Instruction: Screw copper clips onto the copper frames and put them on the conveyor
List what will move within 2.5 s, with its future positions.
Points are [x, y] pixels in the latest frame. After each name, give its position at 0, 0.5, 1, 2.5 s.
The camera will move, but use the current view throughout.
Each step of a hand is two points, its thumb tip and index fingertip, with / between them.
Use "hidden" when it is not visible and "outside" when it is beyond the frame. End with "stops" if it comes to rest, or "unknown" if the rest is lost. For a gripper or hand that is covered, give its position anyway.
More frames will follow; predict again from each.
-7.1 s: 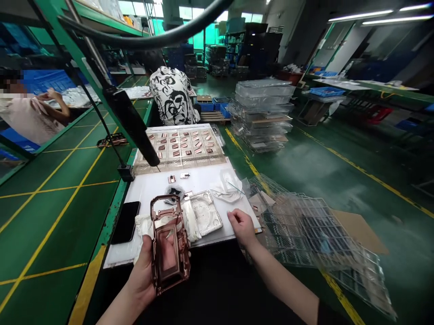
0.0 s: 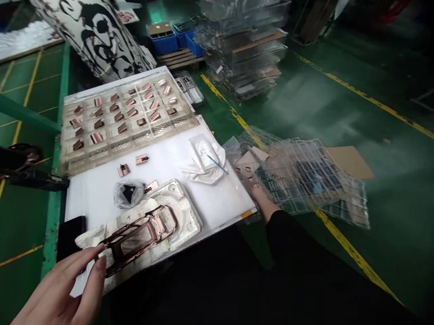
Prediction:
copper frame: hidden [140, 238] [140, 238] [147, 233]
small copper clip: [255, 185] [266, 183] hidden hidden
right hand: [246, 189]/[250, 187] [257, 176]/[262, 175] outside/[164, 311] [171, 215]/[165, 206]

